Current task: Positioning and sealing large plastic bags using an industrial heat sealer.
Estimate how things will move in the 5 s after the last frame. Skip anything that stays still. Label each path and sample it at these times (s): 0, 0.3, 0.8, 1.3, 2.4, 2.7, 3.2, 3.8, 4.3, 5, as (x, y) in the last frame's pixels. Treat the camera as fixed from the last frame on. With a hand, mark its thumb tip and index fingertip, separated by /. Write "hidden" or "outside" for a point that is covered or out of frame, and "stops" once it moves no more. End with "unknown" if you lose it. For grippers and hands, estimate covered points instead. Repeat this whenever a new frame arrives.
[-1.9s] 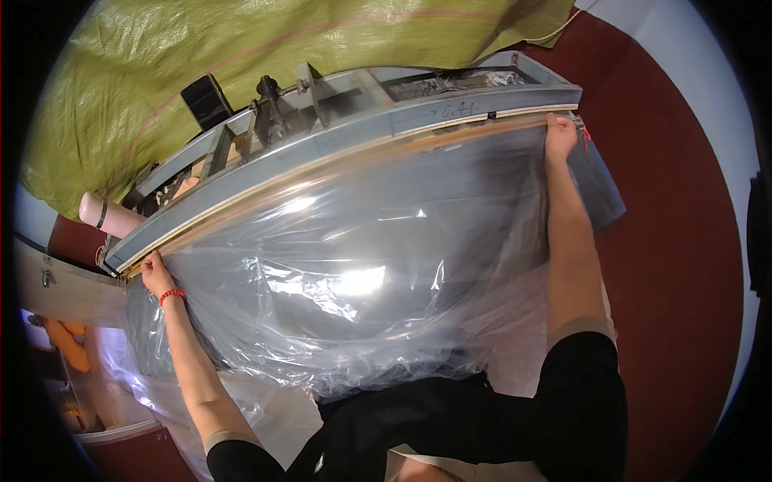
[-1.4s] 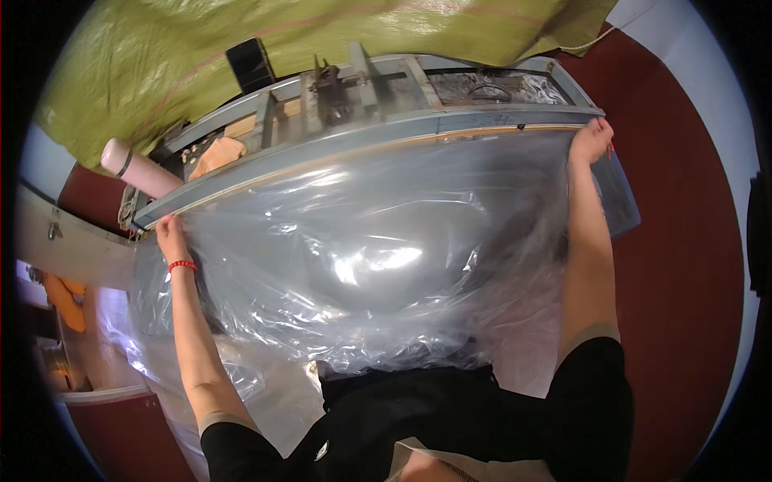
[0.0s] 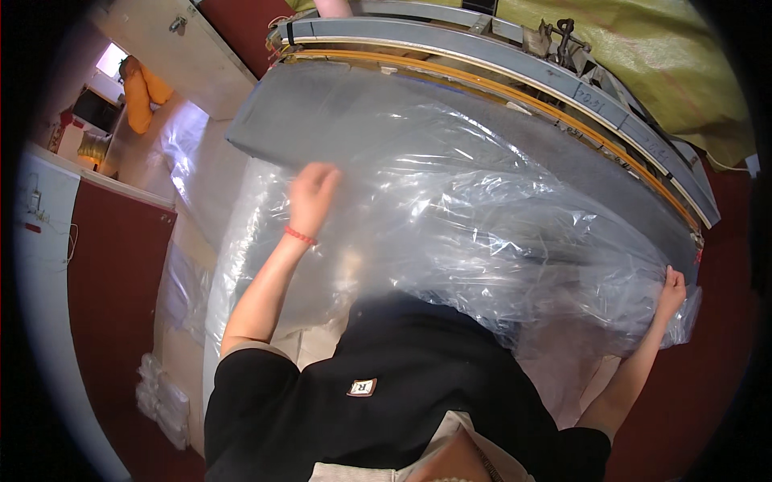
large clear plastic bag: (464, 241) (456, 247) (470, 239) (478, 225) (509, 200) (506, 202) (494, 226) (482, 250) (431, 243) (426, 184)
left hand: (334, 174)/(333, 174) (337, 189)/(345, 203) (333, 155)/(331, 157) (389, 89)/(380, 87) (356, 52)/(353, 59) (333, 59)/(336, 60) (385, 83)/(388, 88) (468, 178)/(457, 170) (220, 164)/(221, 157) (269, 94)/(255, 93)
right hand: (672, 267)/(671, 275) (673, 268)/(672, 275) (673, 270)/(672, 279) (676, 281)/(672, 288) (674, 199)/(672, 206) (679, 206)/(680, 209) (643, 326)/(645, 333) (496, 127)/(489, 108) (695, 232)/(692, 229) (693, 279)/(694, 286)

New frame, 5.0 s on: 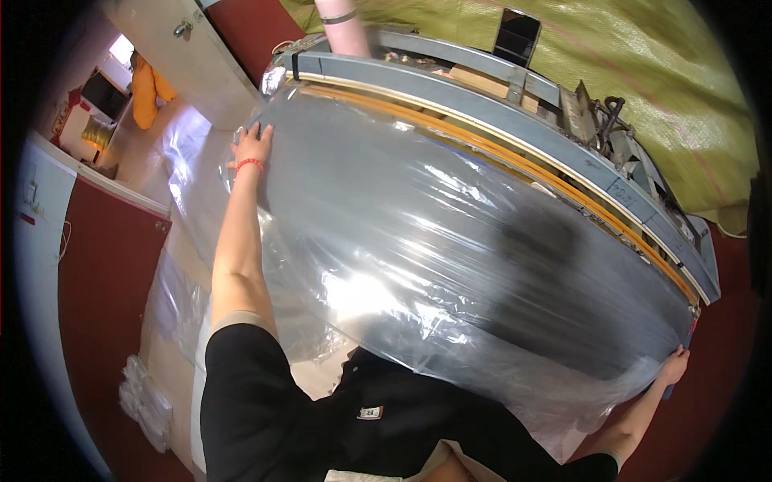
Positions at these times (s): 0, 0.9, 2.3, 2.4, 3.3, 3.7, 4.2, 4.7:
large clear plastic bag: (434, 259) (329, 271) (404, 316) (414, 321) (544, 354) (549, 361) (545, 354) (481, 325)
left hand: (273, 127)/(258, 123) (191, 252)/(191, 253) (245, 348)/(242, 346) (245, 334)/(242, 336) (589, 251)/(583, 252) (498, 267)/(490, 267) (385, 229)/(381, 226) (401, 207)/(400, 202)
right hand: (683, 346)/(684, 352) (701, 275)/(704, 273) (587, 284)/(579, 264) (591, 287)/(584, 268) (647, 324)/(636, 302) (661, 326)/(659, 325) (672, 336)/(677, 342) (692, 349)/(690, 349)

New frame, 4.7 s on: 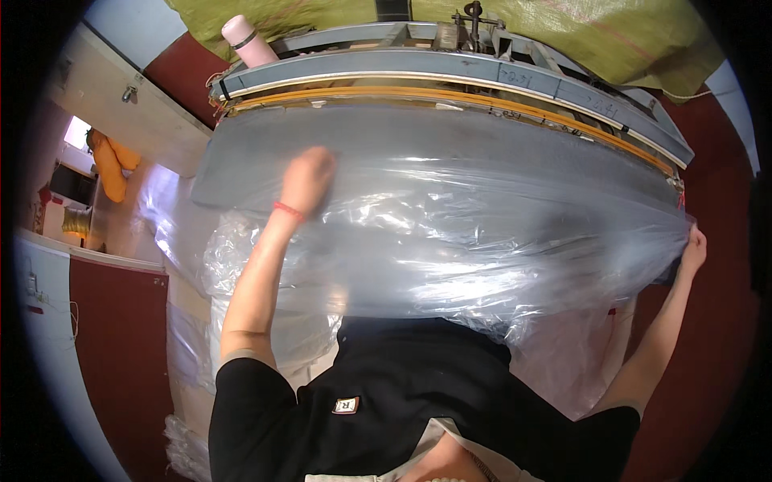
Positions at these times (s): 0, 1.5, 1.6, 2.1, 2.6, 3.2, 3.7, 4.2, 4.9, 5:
large clear plastic bag: (446, 253) (455, 191) (448, 198) (399, 211) (442, 247) (435, 247) (397, 255) (401, 244) (431, 216) (424, 212)
left hand: (332, 165)/(331, 162) (273, 96)/(279, 96) (284, 95)/(286, 96) (249, 136)/(239, 132) (337, 150)/(332, 133) (380, 179)/(380, 166) (270, 215)/(267, 209) (250, 172)/(248, 173) (272, 111)/(279, 120) (239, 119)/(242, 128)
right hand: (694, 228)/(693, 229) (667, 166)/(670, 172) (667, 169)/(668, 176) (493, 124)/(497, 128) (652, 208)/(655, 217) (658, 212)/(660, 219) (659, 207)/(661, 217) (660, 210)/(662, 221) (669, 210)/(666, 214) (661, 181)/(657, 184)

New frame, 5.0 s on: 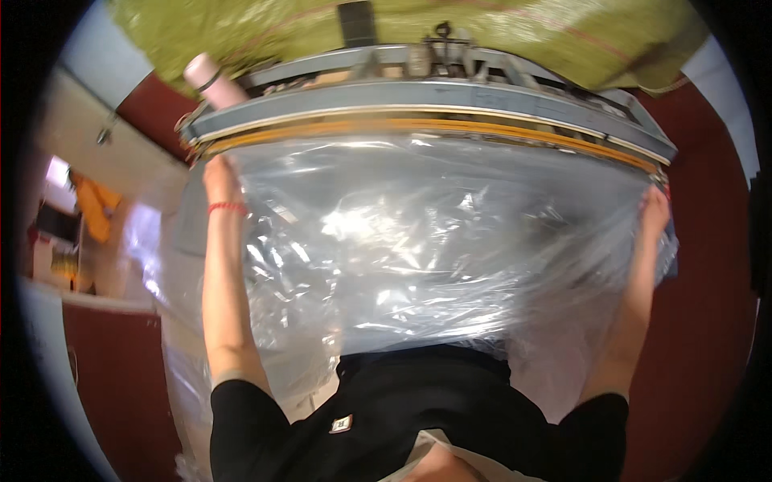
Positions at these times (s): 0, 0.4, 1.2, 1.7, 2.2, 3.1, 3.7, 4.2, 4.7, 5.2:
large clear plastic bag: (416, 247) (446, 235) (478, 240) (471, 265) (403, 257) (377, 303) (424, 325) (374, 267) (466, 245) (498, 269)
left hand: (226, 158)/(229, 167) (254, 131)/(257, 137) (245, 144)/(243, 145) (412, 336)/(422, 326) (161, 224)/(159, 216) (391, 166)/(377, 160) (249, 336)/(256, 327) (153, 159)/(149, 156) (208, 167)/(201, 166) (571, 323)/(581, 312)
right hand: (651, 188)/(647, 191) (637, 164)/(637, 170) (680, 203)/(686, 203) (669, 248)/(667, 250) (567, 106)/(540, 126) (407, 163)/(396, 159) (703, 349)/(702, 349) (688, 265)/(688, 271) (675, 239)/(677, 247) (673, 238)/(670, 244)

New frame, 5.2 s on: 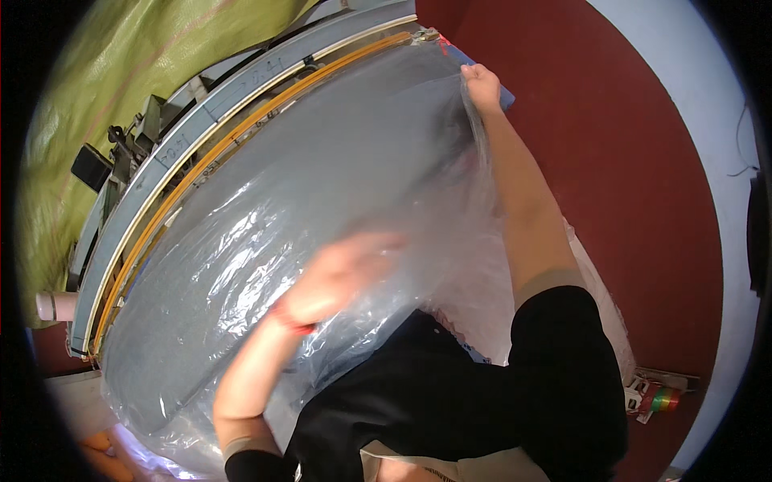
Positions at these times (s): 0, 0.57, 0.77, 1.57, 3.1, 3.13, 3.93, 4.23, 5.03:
large clear plastic bag: (332, 247) (329, 271) (290, 359) (282, 296) (263, 274) (260, 273) (249, 263) (243, 293) (246, 387)
left hand: (385, 261)/(396, 235) (356, 370)/(372, 350) outside/(149, 470) (168, 376)/(145, 354) (106, 334)/(111, 335) (108, 334)/(114, 337) (102, 341)/(103, 339) (105, 356)/(104, 354) (165, 437)/(162, 433)
right hand: (466, 70)/(470, 76) (469, 66)/(469, 70) (471, 65)/(472, 66) (479, 61)/(482, 65) (446, 42)/(450, 47) (434, 45)/(439, 50) (418, 30)/(417, 35) (446, 35)/(446, 35) (164, 331)/(174, 326)

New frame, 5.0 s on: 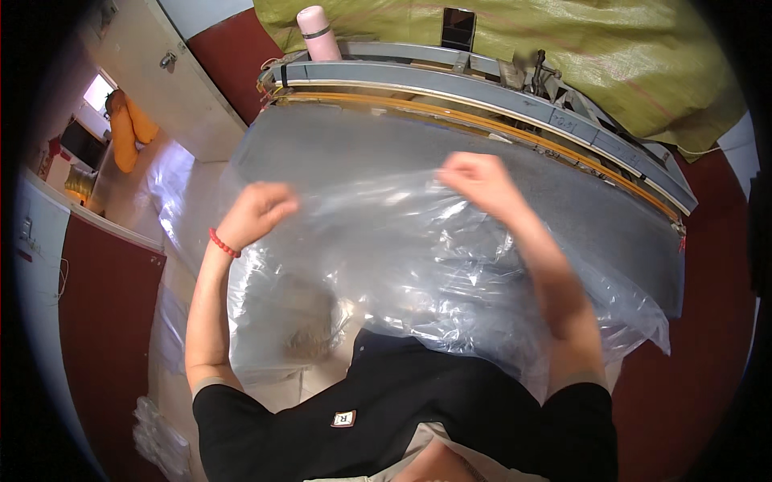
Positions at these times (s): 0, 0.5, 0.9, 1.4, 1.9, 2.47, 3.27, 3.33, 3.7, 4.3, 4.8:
large clear plastic bag: (440, 277) (474, 297) (499, 267) (541, 263) (526, 285) (471, 268) (440, 248) (442, 247) (444, 255) (502, 241) (510, 226)
left hand: (291, 207)/(289, 202) (245, 221)/(251, 220) (283, 124)/(278, 123) (311, 98)/(308, 97) (541, 331)/(557, 313) (184, 121)/(180, 120) (341, 144)/(338, 128) (342, 141)/(338, 132) (352, 133)/(349, 130) (299, 101)/(298, 107) (290, 98)/(287, 105)
right hand: (443, 176)/(449, 184) (702, 322)/(698, 329) (689, 290)/(684, 298) (681, 286)/(683, 295) (684, 290)/(684, 296) (683, 285)/(685, 290) (686, 289)/(686, 296) (686, 291)/(686, 298) (694, 314)/(690, 315) (693, 247)/(691, 255) (672, 217)/(671, 222)

